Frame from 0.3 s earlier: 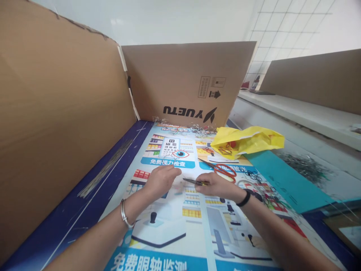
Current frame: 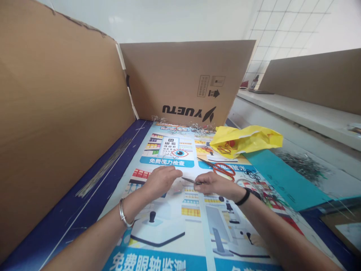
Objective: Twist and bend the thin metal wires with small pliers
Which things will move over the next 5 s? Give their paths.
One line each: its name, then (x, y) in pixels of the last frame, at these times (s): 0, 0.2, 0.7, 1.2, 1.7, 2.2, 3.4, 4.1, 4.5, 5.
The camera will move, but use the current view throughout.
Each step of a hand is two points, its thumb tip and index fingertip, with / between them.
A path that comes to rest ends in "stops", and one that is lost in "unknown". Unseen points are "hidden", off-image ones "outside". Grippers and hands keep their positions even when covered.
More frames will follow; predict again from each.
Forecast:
small yellow-handled pliers: (195, 181) (194, 183) (191, 178) (187, 183) (187, 184) (188, 183) (192, 182) (189, 184) stops
thin metal wire: (181, 178) (180, 179) (176, 167) (173, 169) (173, 170) (173, 168) (178, 172) (175, 174) stops
left hand: (174, 176)/(182, 178) (174, 179)/(182, 180) (171, 162)/(174, 165) (167, 160)/(167, 164) (169, 161)/(169, 165) (169, 160)/(167, 166) (173, 165)/(173, 172) (170, 161)/(170, 167) stops
right hand: (197, 189)/(199, 192) (195, 191)/(199, 194) (189, 184)/(194, 190) (185, 189)/(189, 194) (185, 189)/(189, 194) (185, 188)/(189, 193) (190, 186)/(191, 186) (189, 189)/(189, 190) stops

